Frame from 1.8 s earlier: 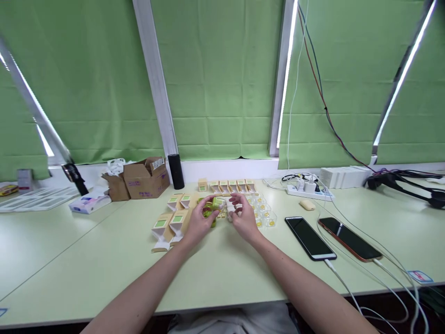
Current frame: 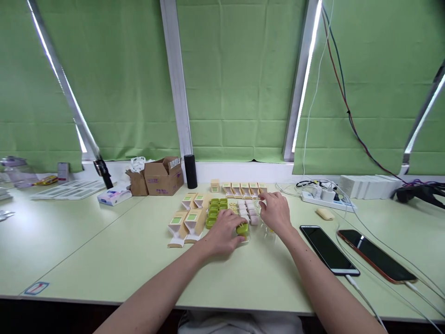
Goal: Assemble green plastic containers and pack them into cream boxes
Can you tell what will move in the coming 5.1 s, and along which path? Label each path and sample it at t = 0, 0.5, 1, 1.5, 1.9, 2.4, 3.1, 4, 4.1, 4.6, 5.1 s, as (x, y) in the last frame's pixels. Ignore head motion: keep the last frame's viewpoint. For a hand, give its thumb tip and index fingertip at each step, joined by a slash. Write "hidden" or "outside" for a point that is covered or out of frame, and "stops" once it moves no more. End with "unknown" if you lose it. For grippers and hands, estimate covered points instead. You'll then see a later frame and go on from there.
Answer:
cream box with green label: (227, 189) (227, 189) (227, 189) (228, 187) (231, 172) (249, 194) (242, 196) (228, 206) (225, 204) (229, 194) (233, 200)
left hand: (245, 240)/(249, 226) (239, 216)/(241, 205) (231, 204)/(232, 202) (229, 195)/(231, 190) (225, 199)/(231, 184) (225, 241)/(240, 228) (235, 206)/(234, 191) (234, 215)/(224, 200) (231, 210)/(220, 196) (227, 201)/(226, 191) (230, 202)/(230, 192)
right hand: (264, 203)/(259, 199) (261, 204)/(256, 201) (253, 210)/(249, 210) (253, 210)/(249, 208) (251, 204)/(249, 200) (248, 198)/(246, 192) (249, 207)/(250, 188) (250, 208)/(247, 196) (250, 208)/(247, 195) (247, 210)/(245, 194) (246, 210)/(239, 201)

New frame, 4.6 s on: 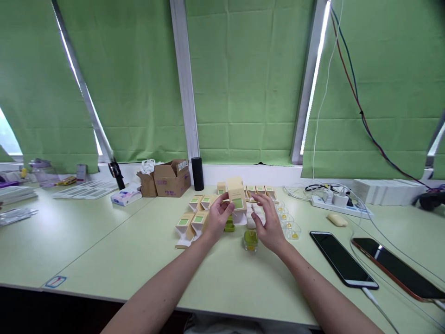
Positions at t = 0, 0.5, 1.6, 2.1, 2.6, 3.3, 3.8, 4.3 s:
cream box with green label: (236, 197) (241, 202) (242, 205) (243, 207) (244, 207) (248, 206) (244, 204) (242, 205)
left hand: (234, 203)/(233, 193) (237, 204)/(236, 195) (240, 209)/(238, 198) (241, 210)/(239, 200) (244, 212)/(241, 203) (248, 226)/(243, 196) (244, 216)/(240, 197) unknown
right hand: (254, 212)/(252, 197) (253, 213)/(245, 204) (249, 214)/(247, 201) (249, 211)/(248, 202) (249, 211)/(249, 204) (252, 208)/(253, 201) (252, 210)/(250, 203) (250, 214)/(247, 206)

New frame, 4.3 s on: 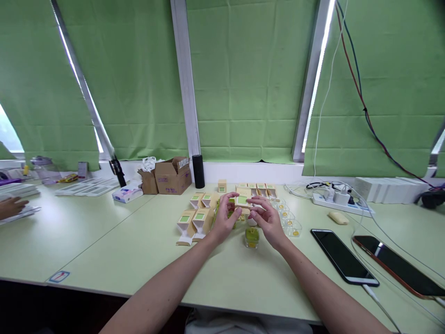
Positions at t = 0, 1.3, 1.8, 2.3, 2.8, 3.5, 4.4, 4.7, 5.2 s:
cream box with green label: (243, 202) (243, 201) (243, 199) (243, 199) (245, 194) (236, 195) (239, 230) (242, 235) (241, 235)
right hand: (252, 211)/(248, 203) (249, 212)/(249, 204) (249, 211)/(249, 204) (249, 209)/(248, 204) (249, 209)/(248, 195) (251, 209)/(250, 195) (256, 237)/(256, 232) (259, 237)/(259, 231) (261, 238)/(260, 231)

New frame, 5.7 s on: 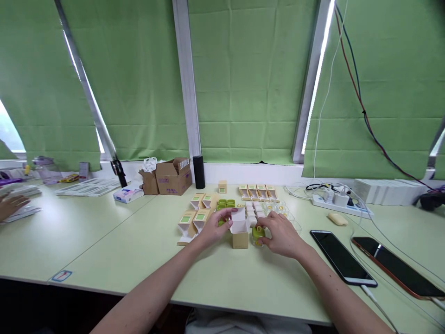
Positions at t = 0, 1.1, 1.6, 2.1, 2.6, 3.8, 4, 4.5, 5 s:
green plastic container with clear base: (258, 235) (240, 218) (242, 221) (240, 228) stops
left hand: (234, 222)/(238, 211) (235, 232)/(239, 210) (234, 232)/(239, 211) (234, 232)/(238, 210) (233, 231)/(238, 210) (233, 226)/(239, 211) (231, 225)/(239, 211) (240, 225)/(238, 213) (240, 227)/(236, 214)
right hand: (262, 239)/(259, 232) (244, 222)/(240, 211) (246, 226)/(245, 217) (245, 225)/(244, 226) (244, 222)/(241, 226) (253, 214)/(249, 215) (252, 216)/(250, 214) (250, 219)/(251, 212) (250, 221)/(251, 212)

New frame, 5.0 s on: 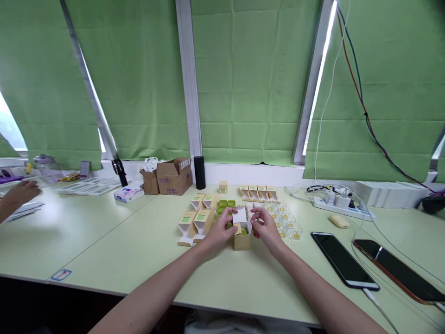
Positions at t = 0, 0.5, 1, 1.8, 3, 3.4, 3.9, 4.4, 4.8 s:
left hand: (241, 228)/(237, 215) (240, 228)/(237, 215) (240, 228)/(237, 215) (240, 228)/(237, 215) (238, 222)/(239, 222) stops
right hand: (251, 222)/(252, 213) (245, 223)/(249, 214) (244, 224)/(248, 215) (244, 224)/(247, 217) (249, 230)/(248, 229) (249, 232)/(247, 233) (249, 234)/(248, 237) (250, 236)/(248, 235) (253, 236)/(247, 232)

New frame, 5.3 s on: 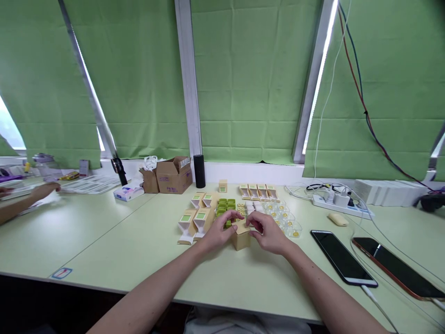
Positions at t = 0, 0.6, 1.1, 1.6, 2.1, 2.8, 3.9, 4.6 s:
cream box with green label: (241, 236) (239, 234) (243, 233) (242, 232) (245, 233) (228, 181) (217, 188) (217, 187)
left hand: (240, 227)/(242, 219) (237, 220)/(238, 218) (233, 220)/(235, 218) (227, 220)/(232, 220) (244, 240)/(253, 222) (230, 182)/(233, 173) (221, 192)/(224, 185) (227, 188)/(224, 185)
right hand: (254, 233)/(250, 228) (251, 236)/(247, 221) (257, 233)/(248, 217) (265, 225)/(256, 213) (266, 224)/(258, 211) (250, 225)/(250, 221) (244, 231)/(242, 229) (244, 232)/(241, 228)

